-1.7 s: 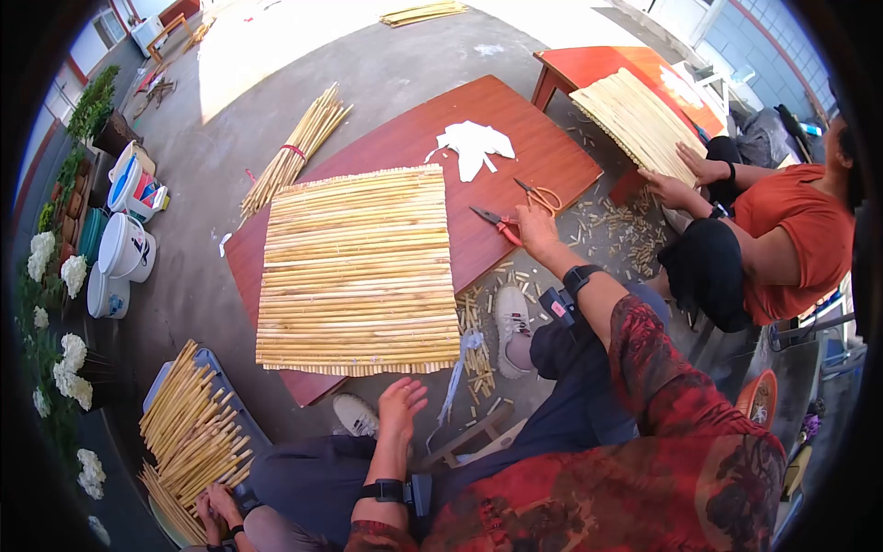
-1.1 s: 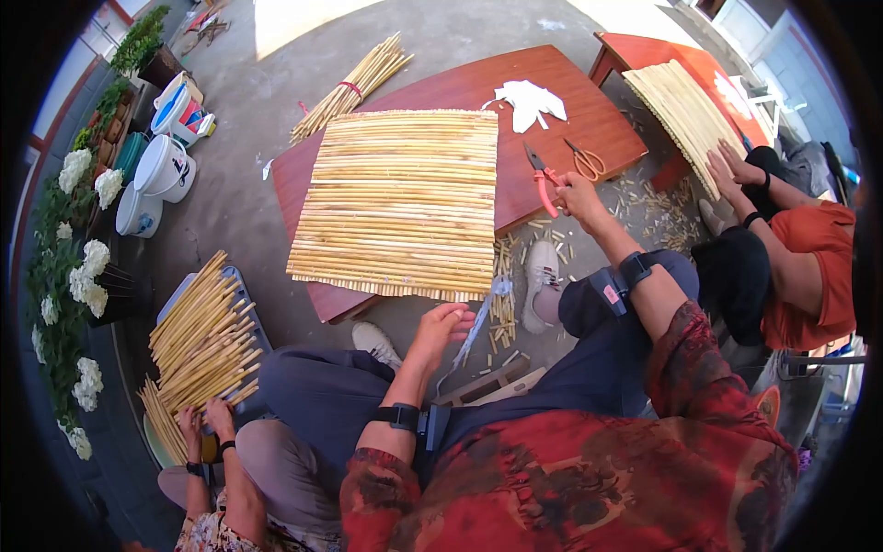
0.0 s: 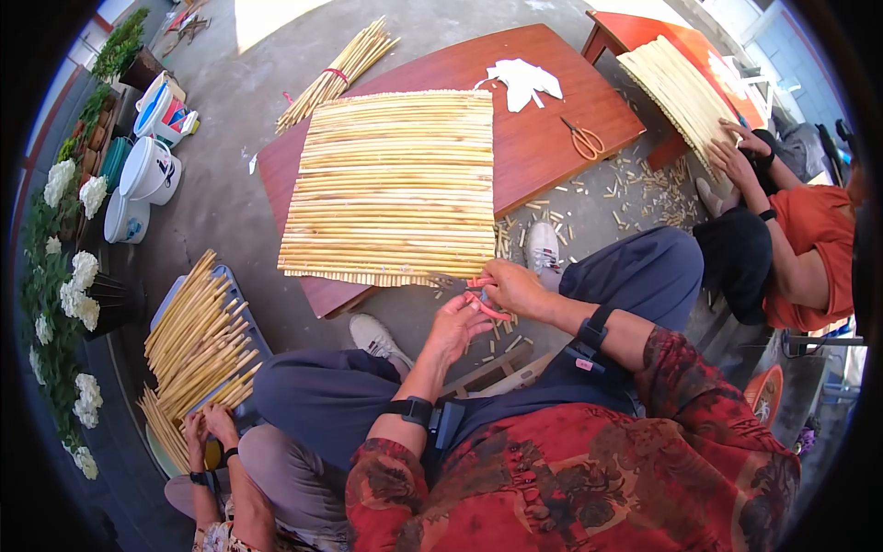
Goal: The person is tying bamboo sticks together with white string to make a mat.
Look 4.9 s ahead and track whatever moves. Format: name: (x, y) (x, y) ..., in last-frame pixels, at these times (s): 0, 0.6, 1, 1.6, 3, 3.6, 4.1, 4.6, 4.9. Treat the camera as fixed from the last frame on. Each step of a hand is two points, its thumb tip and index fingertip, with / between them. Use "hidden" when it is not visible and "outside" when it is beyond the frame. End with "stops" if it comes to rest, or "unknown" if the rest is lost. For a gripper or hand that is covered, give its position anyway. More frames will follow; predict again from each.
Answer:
red-handled pliers: (472, 291) (464, 284) (459, 272) (461, 269) (470, 272) (452, 274) (448, 272) (443, 273) (464, 222)
left hand: (478, 302)/(482, 296) (470, 299)/(482, 294) (454, 297)/(464, 297) (411, 268)/(419, 270) (407, 275)/(416, 274) (399, 278)/(417, 276) (398, 268)/(415, 274) stops
right hand: (487, 289)/(489, 282) (480, 300)/(481, 278) (481, 280)/(476, 263) (470, 274)/(475, 261) (481, 277)/(484, 262) (459, 274)/(463, 263) (455, 274)/(461, 260) (449, 279)/(451, 264) (478, 237)/(483, 220)

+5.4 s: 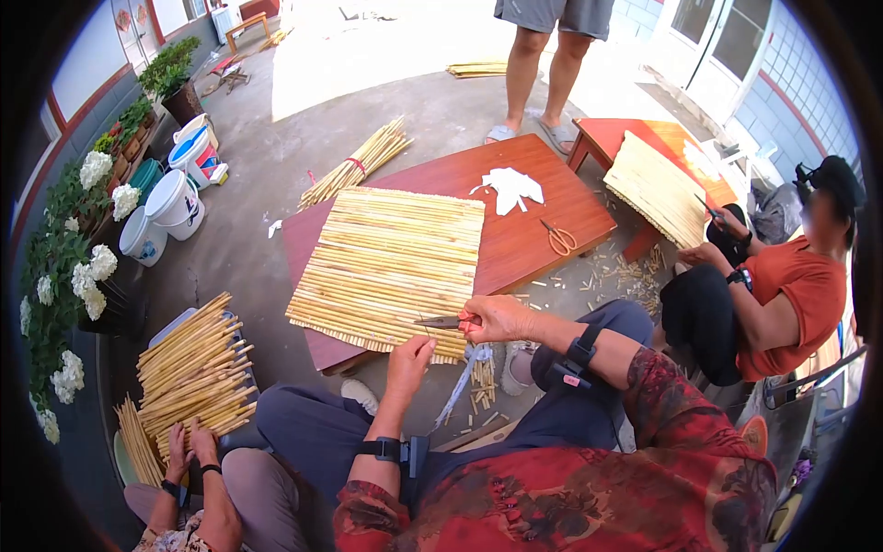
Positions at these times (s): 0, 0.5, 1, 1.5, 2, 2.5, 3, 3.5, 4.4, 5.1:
bamboo stick mat: (393, 269) (393, 269) (393, 269) (393, 269) (393, 269) (386, 281) (385, 288) (389, 264) (406, 266) (404, 271)
red-handled pliers: (457, 323) (516, 255) (511, 246) (518, 254) stops
needle with white string: (418, 327) (396, 333) (437, 343) (424, 347) (435, 346) (458, 344) (449, 348) (417, 356) (395, 377) (395, 390)
left hand: (429, 354)/(425, 347) (399, 331)/(408, 328) (437, 348)/(444, 344) (433, 357)/(437, 349) (401, 368)/(398, 359) (428, 370)/(428, 368) (432, 359)/(426, 352) (422, 381)/(424, 385) (373, 393)/(383, 397) (321, 413)/(370, 386)
right hand: (471, 332)/(470, 316) (517, 261)/(526, 256) (498, 265)/(503, 253) (418, 337)/(418, 345) (428, 324)/(429, 332) (463, 317)/(463, 323) (449, 323)/(450, 329) (463, 271)/(464, 277) (477, 288)/(479, 295) (478, 299)/(479, 307)

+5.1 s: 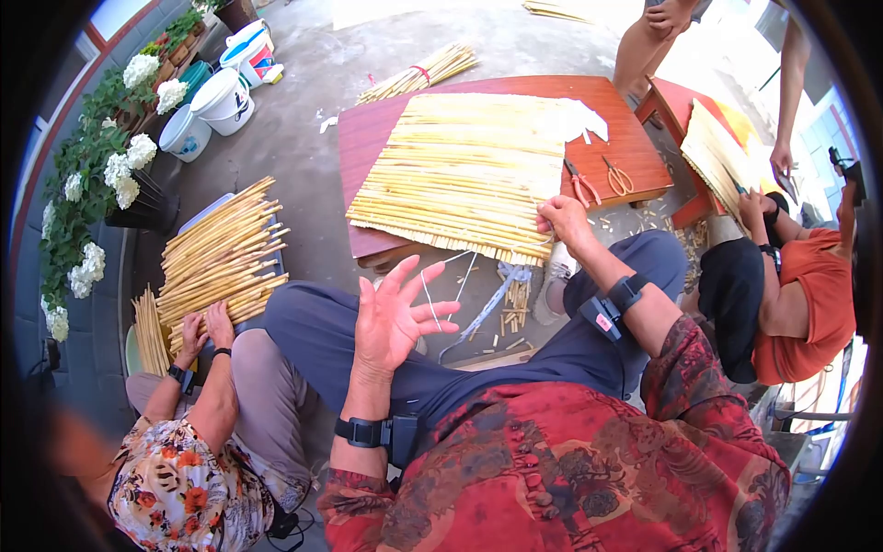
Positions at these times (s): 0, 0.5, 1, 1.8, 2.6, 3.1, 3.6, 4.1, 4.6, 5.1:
bamboo stick mat: (466, 171) (465, 169) (467, 176) (467, 179) (453, 195) (451, 195) (447, 195) stops
needle with white string: (441, 276) (453, 288) (462, 288) (460, 273) (489, 230) (487, 245) (471, 263) (478, 250) (445, 259) (441, 255)
left hand: (363, 279)/(421, 263) (449, 295)/(445, 307) (456, 313)/(453, 314) (427, 285)/(423, 279) (455, 260)/(447, 256) (450, 259)/(444, 258) (449, 252)/(444, 253) (440, 259)/(437, 256) (443, 264)/(451, 269) (445, 261)/(448, 260)
right hand: (539, 208)/(538, 216) (536, 203)/(535, 213) (543, 208)/(540, 218) (541, 212)/(539, 221) (500, 191)/(501, 199) (509, 216)/(510, 211) (474, 270)/(481, 268) (484, 226)/(483, 239) (438, 254)/(440, 274) (440, 253)/(444, 269)

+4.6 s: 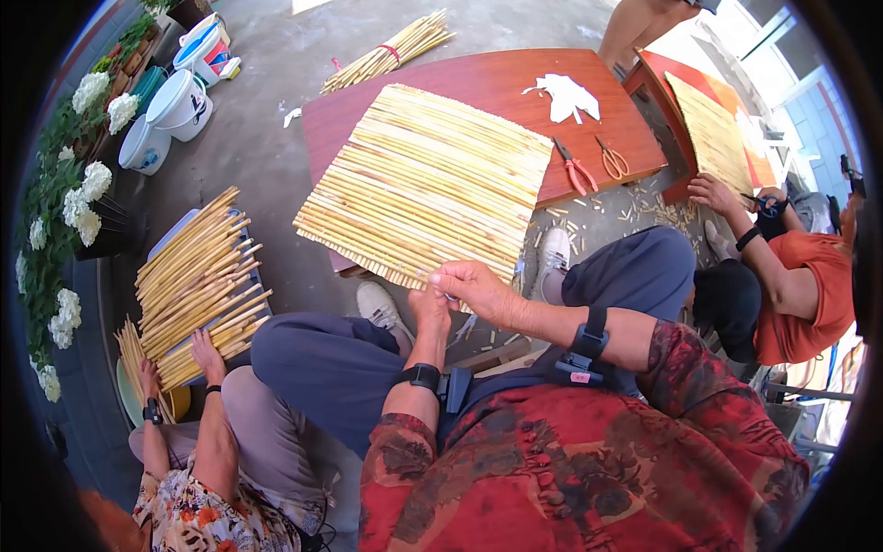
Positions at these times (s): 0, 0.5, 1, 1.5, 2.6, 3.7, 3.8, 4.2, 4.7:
bamboo stick mat: (428, 186) (428, 181) (427, 195) (421, 195) (412, 205) (413, 193) (414, 192) (422, 195) (458, 204)
needle with white string: (439, 283) (433, 277) (543, 216) (498, 252) (409, 354) (427, 354) (427, 357) (434, 359) (465, 366)
left hand: (432, 274)/(442, 279) (434, 269)/(436, 267) (423, 276)/(418, 263) (427, 278)/(411, 257) (396, 371)/(352, 326) (415, 378)/(360, 334) (414, 379)/(360, 336) (420, 382)/(369, 336) (453, 381)/(407, 335)
right hand: (430, 278)/(435, 299) (433, 277)/(438, 292) (654, 105)/(641, 109) (516, 230)/(515, 209) (447, 361)/(426, 346) (479, 362)/(456, 347) (479, 365)/(459, 350) (488, 368)/(470, 354) (519, 381)/(495, 359)

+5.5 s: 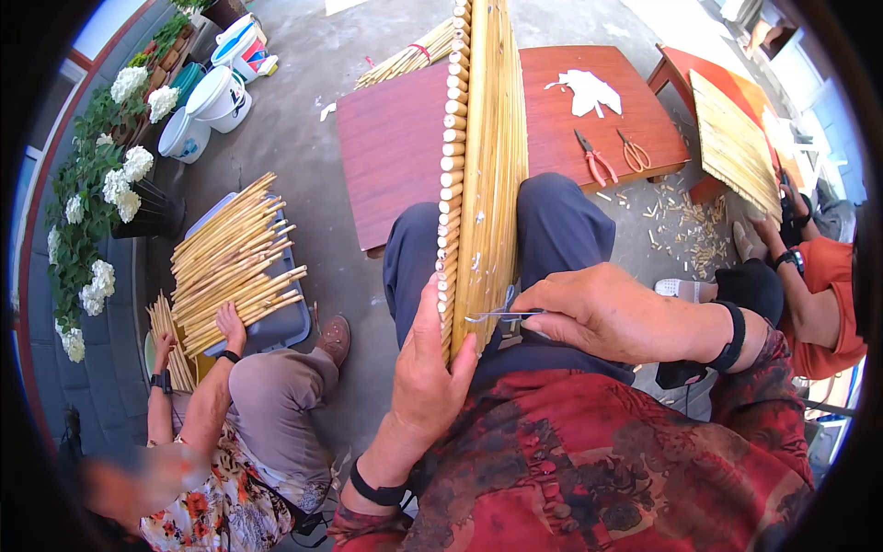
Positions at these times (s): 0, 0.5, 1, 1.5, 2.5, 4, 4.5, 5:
bamboo stick mat: (486, 179) (601, 189) (604, 213) (599, 211) (579, 199) (554, 187) (552, 193) (553, 196)
needle with white string: (497, 316) (572, 329) hidden hidden hidden hidden hidden hidden
left hand: (467, 343)/(434, 286) (535, 352)/(527, 276) (531, 380)/(539, 304) (529, 372)/(543, 294) (529, 356)/(532, 273) (525, 352)/(528, 315) (524, 343)/(524, 304) (523, 344)/(520, 311)
right hand: (540, 330)/(531, 314) (602, 339)/(588, 328) (604, 362)/(591, 343) (605, 350)/(592, 331) (589, 338)/(573, 320) (589, 336)/(573, 313) (585, 325)/(572, 307) (594, 317)/(586, 314)

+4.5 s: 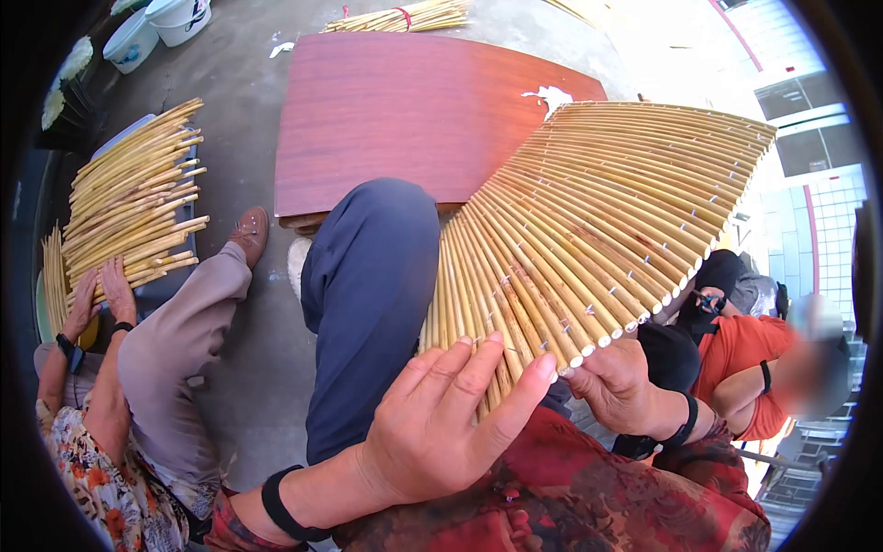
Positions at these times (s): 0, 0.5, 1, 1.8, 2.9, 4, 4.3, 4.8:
bamboo stick mat: (582, 232) (583, 237) (618, 228) (636, 230) (653, 220) (577, 149) (464, 144) (443, 123)
red-handled pliers: hidden hidden hidden hidden hidden (581, 200) (581, 200) (568, 163)
left hand: (504, 393)/(527, 356) (503, 394)/(517, 362) (499, 383)/(544, 353) (504, 382)/(544, 351) (518, 377)/(566, 347) (520, 301)/(560, 260) (436, 254)/(460, 228) (392, 232)/(412, 211)
right hand: (560, 373)/(552, 354) (575, 368)/(562, 361) (581, 364)/(561, 361) (561, 346)/(535, 344) (597, 329)/(554, 340) (609, 211)/(574, 172) (489, 202)/(466, 191) (558, 183)/(556, 179)

